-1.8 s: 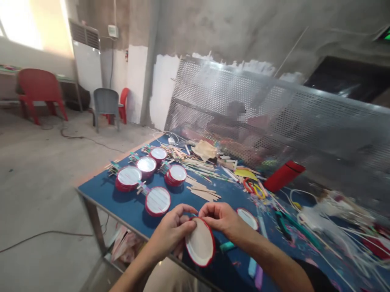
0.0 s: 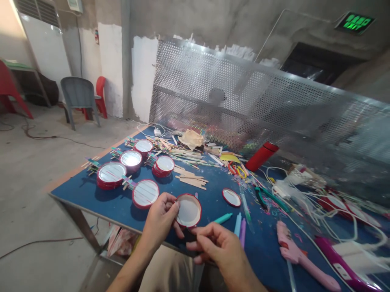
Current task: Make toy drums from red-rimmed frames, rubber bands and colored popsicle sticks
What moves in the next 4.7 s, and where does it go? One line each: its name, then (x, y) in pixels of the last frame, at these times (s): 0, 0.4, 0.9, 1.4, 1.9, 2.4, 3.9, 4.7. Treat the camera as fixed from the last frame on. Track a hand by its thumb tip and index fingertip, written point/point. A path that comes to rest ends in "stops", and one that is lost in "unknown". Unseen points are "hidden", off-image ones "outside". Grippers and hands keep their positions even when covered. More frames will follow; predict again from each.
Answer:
red-rimmed round drum frame: (188, 211) (190, 218) (191, 217) (193, 221) (189, 221) (187, 219) (185, 230) (188, 228)
thin green rubber band: (180, 221) (187, 218) (185, 218) (187, 221) (183, 220) (180, 219) (175, 230) hidden
left hand: (183, 200)/(178, 204) (188, 209)/(183, 210) (188, 206)/(181, 210) (190, 212)/(186, 212) (189, 210)/(184, 213) (189, 203)/(182, 210) (186, 209)/(183, 215) (187, 208)/(182, 211)
right hand: (196, 231)/(196, 236) (197, 209)/(189, 201) (196, 203)/(194, 210) (197, 206)/(197, 213) (228, 185)/(228, 187) unknown

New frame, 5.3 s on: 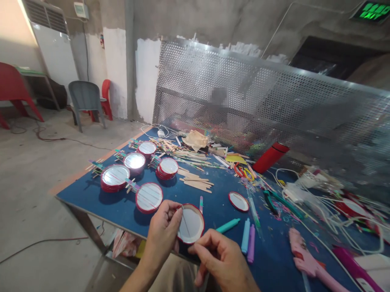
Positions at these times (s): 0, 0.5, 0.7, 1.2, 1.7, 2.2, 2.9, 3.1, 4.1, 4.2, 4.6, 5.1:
red-rimmed round drum frame: (190, 224) (189, 223) (188, 222) (190, 234) (190, 234) (189, 234) (192, 246) (192, 245) (187, 253) (186, 247) (189, 240) (188, 242)
thin green rubber band: hidden hidden hidden hidden hidden hidden hidden hidden (177, 257) (176, 250) (179, 244) (179, 247)
thin blue-green rubber band: (186, 226) (185, 225) (183, 224) (187, 235) (186, 236) (186, 238) (188, 250) (187, 249) (182, 257) (181, 250) (184, 243) (183, 246)
thin pink rubber band: hidden hidden hidden hidden hidden (255, 184) (220, 192) (220, 190) (193, 216) (190, 212) (197, 234) (192, 243)
left hand: (186, 207)/(182, 210) (184, 206)/(179, 209) (183, 206)/(179, 209) (193, 215)/(191, 218) unknown
right hand: (190, 241)/(195, 251) (191, 245)/(200, 252) (196, 237)/(200, 243) (192, 231)/(192, 239) (251, 182)/(252, 179) (252, 184)/(254, 182) (219, 192)/(223, 196) (221, 192)/(223, 196) (197, 197)/(195, 209) (196, 202)/(199, 213) (206, 246)/(206, 259) (202, 267)/(198, 276)

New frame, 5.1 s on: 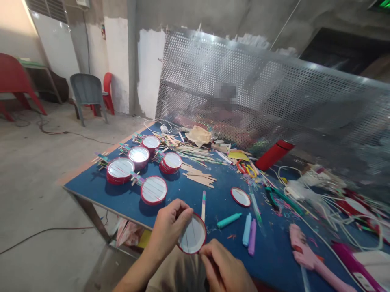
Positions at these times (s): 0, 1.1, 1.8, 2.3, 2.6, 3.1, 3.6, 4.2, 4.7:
red-rimmed round drum frame: (191, 233) (188, 226) (190, 231) (189, 237) (187, 240) (188, 234) (189, 232) (189, 231) (188, 236)
thin green rubber band: (182, 237) (180, 229) (181, 234) (179, 241) (177, 244) (179, 237) (180, 237) (181, 236) (180, 240)
thin blue-green rubber band: (186, 236) (185, 228) (186, 234) (185, 240) (182, 243) (185, 236) (185, 235) (185, 234) (185, 238)
thin pink rubber band: (195, 234) (191, 226) (192, 230) (192, 236) (190, 239) (191, 233) (192, 232) (191, 230) (191, 235)
thin orange rubber band: hidden hidden (210, 182) (193, 209) (194, 213) (197, 220) (199, 229) (198, 228) (197, 233)
left hand: (191, 208)/(189, 217) (185, 202)/(179, 212) (190, 206)/(190, 213) (191, 211)/(192, 211) (192, 214)/(189, 220) (191, 208)/(188, 214) (188, 207)/(188, 213) (186, 207)/(187, 212) (191, 210)/(190, 217)
right hand: (204, 256)/(200, 264) (213, 237)/(213, 247) (209, 186)/(210, 187) (193, 210)/(195, 216) (195, 203)/(196, 212) (203, 223)/(201, 235) (204, 238)/(204, 250) (200, 237)/(204, 249) (196, 225)/(194, 229)

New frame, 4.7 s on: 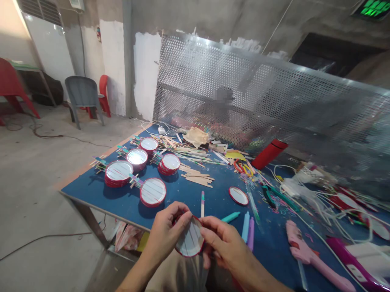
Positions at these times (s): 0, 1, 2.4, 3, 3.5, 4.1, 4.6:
red-rimmed round drum frame: (189, 236) (203, 240) (204, 217) (204, 221) stops
thin green rubber band: (181, 241) (195, 237) (197, 216) (197, 220) (197, 220) (199, 217) (198, 220)
thin blue-green rubber band: (186, 238) (201, 238) (202, 217) (202, 221) stops
thin pink rubber band: (191, 235) (208, 240) (208, 217) (208, 222) stops
thin orange rubber band: (197, 233) (213, 242) (213, 221) (212, 226) stops
left hand: (191, 211)/(190, 218) (206, 273)/(205, 222) (197, 229)/(205, 203) (194, 235)/(201, 210) (194, 229)/(202, 213) (197, 225)/(200, 210) (189, 229)/(195, 213)
right hand: (196, 225)/(194, 230) (205, 271)/(210, 226) (203, 234)/(208, 204) (204, 239)/(205, 205) (207, 243)/(205, 207) (205, 238)/(205, 205) (205, 237)/(204, 207)

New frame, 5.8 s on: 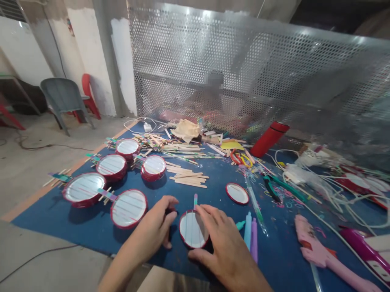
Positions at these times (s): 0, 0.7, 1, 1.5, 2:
left hand: (177, 211)/(179, 206) (178, 215)/(181, 208) (180, 216)/(181, 206) (173, 212)/(176, 209) (178, 214)/(180, 219)
right hand: (195, 251)/(195, 207) (192, 243)/(191, 209) (191, 241)/(191, 208) (190, 261)/(190, 211) (307, 276)/(286, 256)

